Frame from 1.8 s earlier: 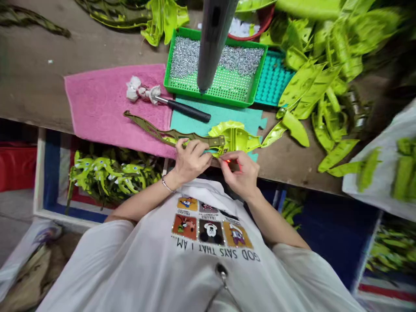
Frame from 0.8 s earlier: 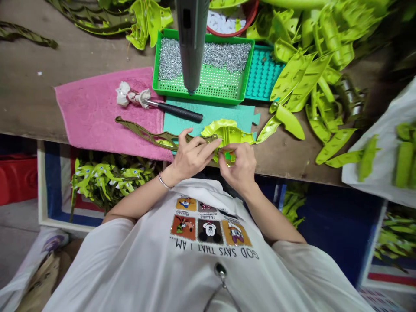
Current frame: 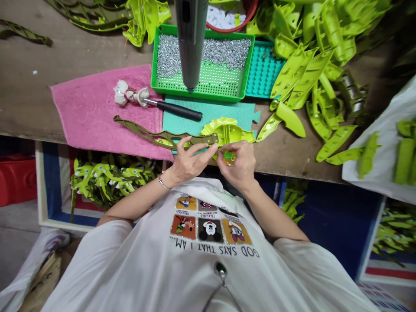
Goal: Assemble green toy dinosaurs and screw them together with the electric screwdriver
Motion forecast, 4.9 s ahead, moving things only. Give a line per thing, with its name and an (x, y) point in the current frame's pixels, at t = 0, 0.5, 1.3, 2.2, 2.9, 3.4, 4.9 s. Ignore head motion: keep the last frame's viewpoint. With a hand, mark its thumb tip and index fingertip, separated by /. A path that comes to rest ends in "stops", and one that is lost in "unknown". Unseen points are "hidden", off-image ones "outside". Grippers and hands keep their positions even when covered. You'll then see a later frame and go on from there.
left hand: (206, 158)/(217, 149) (205, 160)/(219, 160) (207, 161)/(220, 158) (209, 165)/(216, 161) (207, 167)/(217, 162) (210, 168)/(218, 156) (217, 165)/(220, 158)
right hand: (221, 151)/(224, 151) (220, 151)/(223, 151) (227, 162)/(224, 161) (228, 159)/(232, 165) (228, 158)/(229, 162) (227, 158)/(235, 158) outside

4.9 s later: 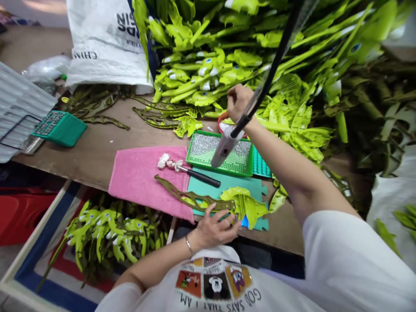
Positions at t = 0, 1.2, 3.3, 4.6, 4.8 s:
long olive openwork limb: (188, 198) (189, 196) hidden (179, 190) (179, 190)
green dinosaur face shell with blue eye: hidden (322, 203) (226, 194) (238, 204) (239, 205)
right hand: (229, 98)/(226, 97) (330, 228)/(334, 209) (224, 211)/(208, 194) (267, 212)/(257, 205) (268, 213)/(259, 205)

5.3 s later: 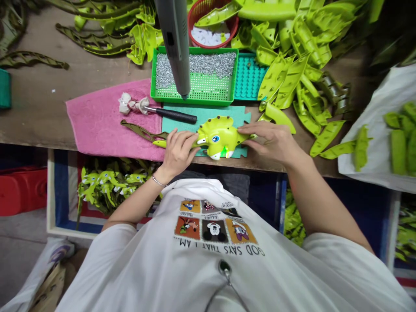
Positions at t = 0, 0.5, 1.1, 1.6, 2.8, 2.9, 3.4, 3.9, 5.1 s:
long olive openwork limb: (147, 134) (148, 133) (140, 124) (135, 119) (149, 128) (150, 126) (149, 124) (149, 121) (156, 123)
green dinosaur face shell with blue eye: (216, 139) (216, 138) (204, 121) (215, 121) (216, 139) (217, 138) (215, 137) (215, 135) (225, 134)
left hand: (199, 147)/(197, 137) (198, 147)/(199, 138) (195, 131)/(199, 118) (156, 130)/(161, 118) (203, 151)/(204, 149) (205, 152)/(205, 150) (206, 149)/(204, 147) (206, 140)/(203, 142) (259, 183)/(268, 133)
right hand: (245, 140)/(237, 134) (237, 138)/(238, 131) (211, 135)/(209, 116) (170, 131)/(168, 123) (245, 115)/(242, 117) (245, 115)/(242, 117) (243, 115)/(240, 114) (242, 115)/(238, 113) unknown

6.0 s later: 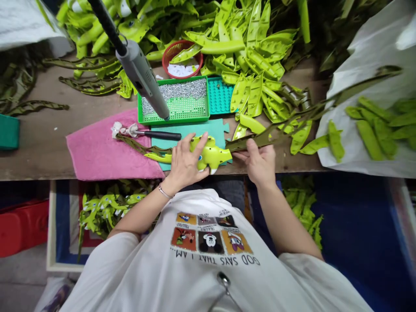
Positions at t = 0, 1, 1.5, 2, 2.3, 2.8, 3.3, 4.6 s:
long olive openwork limb: (142, 147) (119, 153) (123, 152) (113, 135) (101, 161) (104, 129) (93, 133) (102, 150)
green dinosaur face shell with blue eye: (204, 153) (182, 157) (181, 158) (168, 149) (169, 167) (170, 146) (163, 151) (162, 157)
long olive openwork limb: (306, 114) (267, 130) (259, 124) (248, 128) (245, 130) (245, 130) (244, 134) (243, 130)
hammer with cloth-wrapped head: (146, 133) (146, 133) (146, 133) (134, 134) (147, 135) (143, 129) stops
left hand: (208, 166)/(206, 134) (184, 171)/(186, 141) (184, 170)/(182, 140) (168, 164)/(172, 131) (155, 142)/(158, 135) (169, 174)/(175, 183) (172, 161)/(170, 152) (161, 160)/(163, 160)
right hand: (247, 139)/(249, 138) (197, 162)/(202, 155) (194, 160)/(199, 152) (186, 155)/(190, 148) (188, 168)/(191, 159) (191, 152)/(194, 143) (197, 144)/(193, 150) (190, 148)/(192, 151)

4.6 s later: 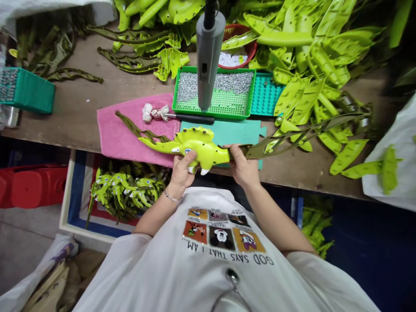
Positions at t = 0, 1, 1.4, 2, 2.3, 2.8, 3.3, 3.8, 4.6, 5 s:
long olive openwork limb: (138, 131) (118, 92) (132, 91) (137, 98) (130, 96) (126, 91) (134, 100) (135, 102) (135, 116) (135, 120)
green dinosaur face shell with blue eye: (194, 149) (197, 137) (186, 136) (196, 138) (190, 139) (182, 138) (175, 139) (175, 136) (172, 139) (171, 141)
long olive openwork limb: (298, 136) (288, 134) (273, 151) (295, 141) (278, 148) (263, 153) (258, 153) (243, 151) (258, 144) (257, 145)
short olive grip cover: hidden hidden (368, 101) (253, 144) (224, 152) (216, 156) (201, 156) hidden hidden hidden
small lime curved cover: (295, 134) (295, 134) (295, 134) (295, 134) (295, 134) (295, 134) (295, 134) (294, 131) (252, 155) (248, 152)
left hand: (197, 152)/(193, 151) (207, 155)/(204, 144) (194, 145)/(191, 135) (210, 150)/(201, 138) (212, 154)/(203, 144) (205, 153)/(196, 148) (210, 170)/(213, 175) (212, 157)/(222, 147) (219, 159)/(220, 149) (224, 170)/(221, 149)
right hand: (227, 145)/(224, 148) (226, 139)/(224, 142) (343, 111)/(334, 108) (256, 146)/(259, 131) (227, 158)/(222, 150) (218, 160)/(210, 153) (201, 161)/(204, 155) (296, 141)/(302, 130) (241, 161)/(247, 148) (241, 159)/(244, 146)

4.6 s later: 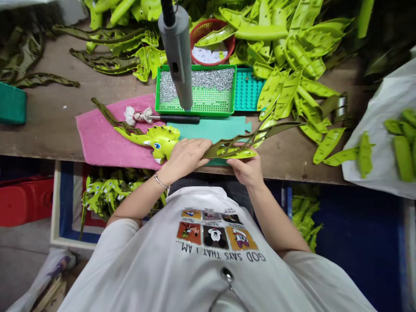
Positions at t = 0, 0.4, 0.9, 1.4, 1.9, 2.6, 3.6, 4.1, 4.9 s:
long olive openwork limb: (116, 121) (116, 125) (117, 126) (118, 127) (120, 127) (120, 128) (131, 119) (120, 127) (118, 128)
green dinosaur face shell with blue eye: (158, 142) (158, 144) (160, 145) (162, 146) (163, 147) (165, 146) (172, 138) (167, 139) (166, 141)
long olive openwork limb: (244, 141) (243, 143) (245, 143) (245, 144) (246, 145) (245, 141) (240, 143) (256, 132) (258, 131)
small lime curved cover: (328, 145) (328, 145) (328, 145) (328, 145) (328, 145) (328, 145) (358, 130) (224, 148) (224, 149)
left hand: (208, 159)/(208, 149) (213, 170)/(209, 149) (216, 168)/(210, 151) (218, 170)/(211, 149) (217, 169)/(212, 151) (212, 161)/(212, 149) (233, 144)/(217, 151) (225, 138)/(217, 150) (222, 160)/(219, 154)
right hand: (228, 160)/(234, 146) (228, 158)/(231, 144) (231, 158)/(236, 146) (232, 160)/(237, 147) (232, 160)/(235, 152) (236, 150)/(237, 140) (352, 140)/(350, 131) (230, 155)/(224, 151) (230, 154)/(226, 147)

